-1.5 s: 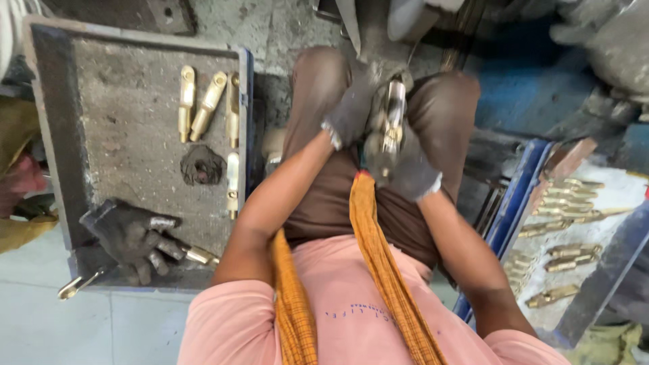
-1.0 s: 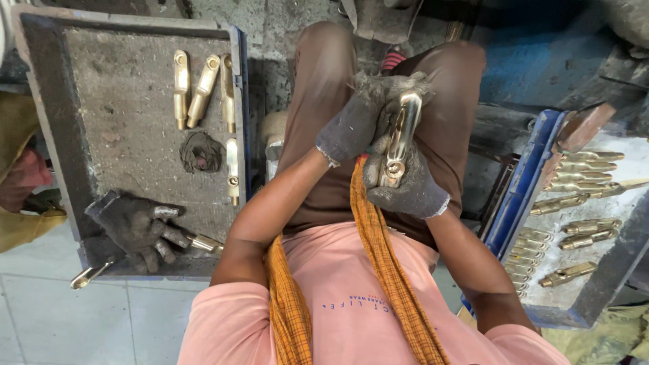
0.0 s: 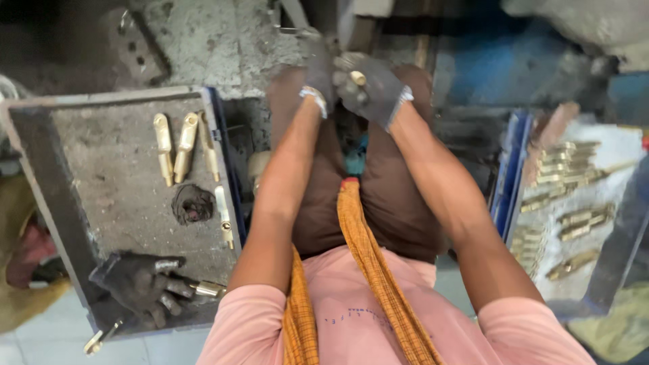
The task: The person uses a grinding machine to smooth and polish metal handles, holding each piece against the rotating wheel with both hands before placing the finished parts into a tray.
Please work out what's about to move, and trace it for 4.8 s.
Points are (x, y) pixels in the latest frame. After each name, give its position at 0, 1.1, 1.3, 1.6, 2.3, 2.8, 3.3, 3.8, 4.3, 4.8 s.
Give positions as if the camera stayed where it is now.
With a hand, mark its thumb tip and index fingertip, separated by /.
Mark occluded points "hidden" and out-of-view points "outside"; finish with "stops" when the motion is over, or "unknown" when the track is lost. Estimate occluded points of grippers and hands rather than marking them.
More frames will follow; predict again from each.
brass handle: (355, 77) (558, 237) (559, 236) (599, 249) stops
reddish-brown polishing compound bar: (557, 125) (557, 125) (557, 125) (557, 125) (451, 98) (321, 78) (335, 77) (352, 73) (329, 75) (480, 73)
dirty grey rag: (314, 41) (293, 96) (291, 93) (299, 94) (318, 99) (279, 98) hidden hidden hidden (351, 82)
left hand: (316, 31)/(339, 46) (283, 65)/(302, 82) (280, 65)/(299, 81) (290, 65)/(304, 79) (314, 68)/(324, 76) (284, 67)/(300, 67) (269, 59)/(284, 65) (307, 60)/(311, 65) (286, 64)/(289, 68) (348, 73)/(345, 65)
right hand: (346, 56)/(346, 63) (526, 222)/(542, 232) (520, 218)/(540, 230) (520, 141)/(557, 144) (439, 108)/(449, 80) (292, 70)/(301, 82) (307, 59)/(311, 82) (332, 53)/(335, 75) (314, 56)/(315, 70) (469, 86)/(473, 78)

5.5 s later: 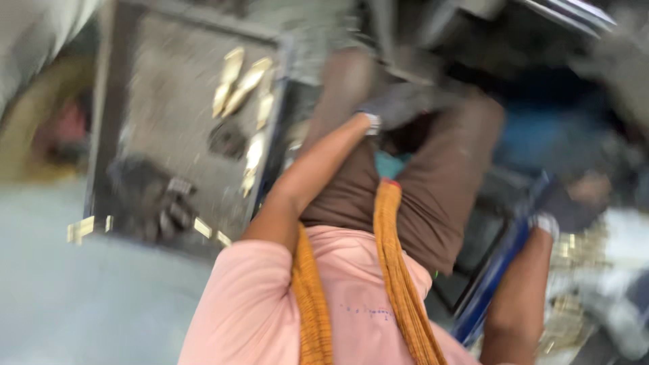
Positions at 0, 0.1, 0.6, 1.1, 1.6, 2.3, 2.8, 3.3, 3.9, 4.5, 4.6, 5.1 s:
brass handle: (227, 80) (227, 80) (227, 80) (175, 79) (155, 74) (424, 114) (432, 59) (431, 60) (419, 62) (421, 64) (421, 64) (437, 131)
reddish-brown polishing compound bar: (588, 189) (587, 212) (586, 201) stops
dirty grey rag: (426, 96) (425, 80) (165, 95) (156, 87) (146, 78) (382, 78) (395, 30) (398, 27) (391, 26) (389, 30) (390, 30) (401, 83)
left hand: (428, 105)/(430, 100) (420, 97)/(422, 86) (180, 88)/(171, 85) (191, 107)/(185, 102) (154, 75)/(151, 75) (383, 95)/(399, 80) (398, 38)/(403, 23) (401, 36)/(395, 32) (400, 34)/(397, 28) (394, 36)/(396, 33) (398, 35)/(393, 40) (399, 96)/(417, 85)
right hand: (581, 171)/(601, 183) (579, 192)/(597, 196) (362, 118)/(369, 110) (346, 134)/(354, 120) (356, 138)/(363, 125) (431, 139)/(451, 116) (441, 76)/(450, 59) (437, 79)/(444, 64) (442, 76)/(435, 76) (449, 65)/(440, 75) (450, 57)/(443, 71) (444, 148)/(467, 133)

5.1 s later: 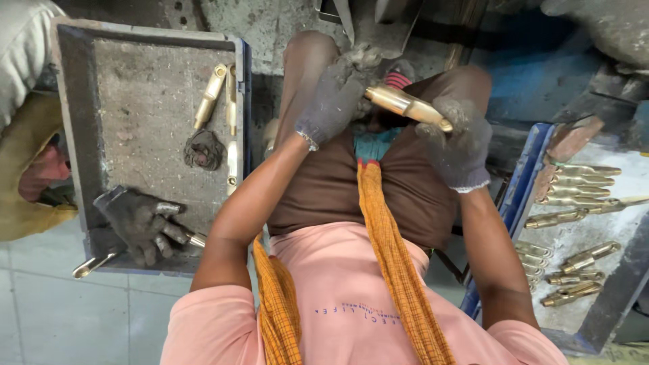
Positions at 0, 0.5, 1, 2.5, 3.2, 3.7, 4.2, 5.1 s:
brass handle: (408, 106) (403, 44) (394, 42) (396, 46) (389, 38) (403, 63) (398, 42) (381, 44)
dirty grey rag: (361, 63) (356, 12) (350, 13) (356, 11) (343, 5) (353, 25) (351, 3) (346, 2)
left hand: (361, 78)/(378, 62) (370, 41)/(362, 11) (357, 21)/(361, 24) (361, 19)/(362, 23) (351, 9)/(346, 2) (357, 52)/(362, 26) (361, 17)/(361, 3) (356, 17)/(352, 8)
right hand: (418, 122)/(438, 103) (413, 53)/(418, 38) (397, 46)/(403, 34) (420, 67)/(424, 62) (420, 29)/(413, 51) (417, 80)/(423, 61) (407, 57)/(415, 35) (407, 48)/(401, 45)

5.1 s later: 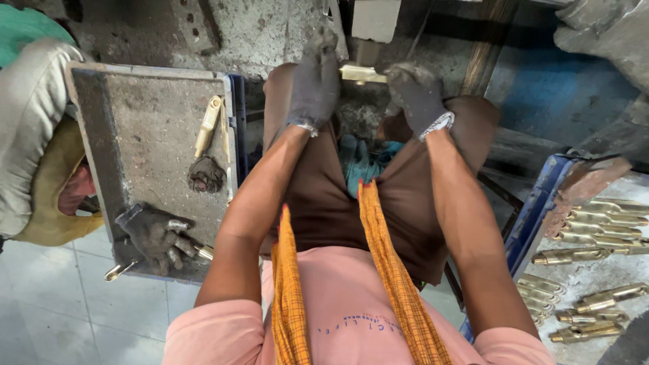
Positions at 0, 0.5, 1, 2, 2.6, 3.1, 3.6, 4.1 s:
brass handle: (365, 75) (368, 73) (401, 94) (396, 79) (402, 83) (398, 79) (414, 113) (415, 75)
dirty grey rag: (323, 41) (325, 38) (350, 56) (358, 49) (360, 50) (350, 44) (355, 74) (380, 81)
left hand: (333, 55)/(331, 45) (331, 53)/(330, 35) (357, 71)/(363, 69) (366, 67)/(369, 54) (370, 65)/(372, 47) (360, 52)/(366, 44) (354, 96)/(363, 91) (385, 73)/(392, 90)
right hand: (394, 76)/(389, 72) (402, 72)/(400, 73) (409, 112)/(421, 90) (410, 91)/(412, 80) (429, 121)/(435, 101) (432, 69)/(429, 85) (422, 125)/(446, 107) (457, 34)/(459, 24)

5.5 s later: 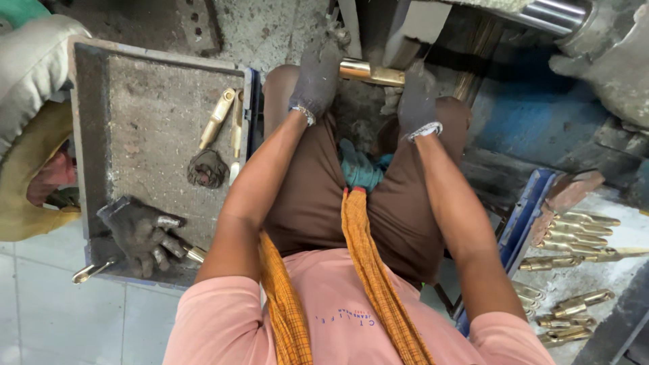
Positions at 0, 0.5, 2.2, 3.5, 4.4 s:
brass handle: (372, 73) (366, 71) (393, 109) (382, 83) (398, 91)
dirty grey rag: (334, 41) (327, 37) (369, 71) hidden (377, 65)
left hand: (335, 63)/(337, 52) (331, 38)/(335, 46) (378, 74)/(389, 87) (390, 81)/(386, 88) (385, 54)/(393, 65)
right hand: (414, 68)/(401, 80) (403, 71)/(391, 75) (389, 130)/(401, 140) (369, 86)/(376, 92) (390, 102)/(398, 113)

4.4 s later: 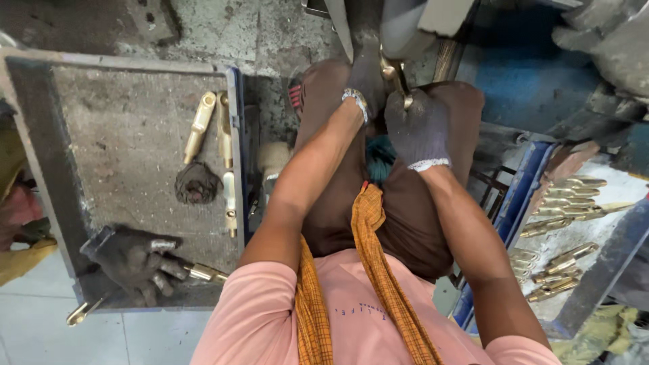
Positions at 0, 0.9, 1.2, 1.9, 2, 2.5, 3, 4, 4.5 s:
brass handle: (396, 81) (386, 83) (393, 147) (387, 90) (385, 91) (385, 86) (386, 76) (401, 157) (407, 89)
dirty grey rag: (369, 51) (348, 57) (371, 96) hidden hidden hidden hidden (398, 96) (364, 59)
left hand: (377, 39)/(386, 50) (377, 78)/(372, 68) (376, 106)/(377, 101) (370, 52)/(392, 75) (365, 55)/(391, 71) (368, 53)/(386, 68) (374, 53)/(387, 66) (395, 114)/(405, 104) (370, 67)/(377, 68)
right hand: (394, 96)/(402, 108) (393, 115)/(396, 102) (404, 175)/(406, 160) (391, 101)/(375, 98) (392, 99)/(374, 94) (387, 83)/(369, 79) (375, 93)/(374, 93) (403, 196)/(400, 170) (431, 99)/(438, 85)

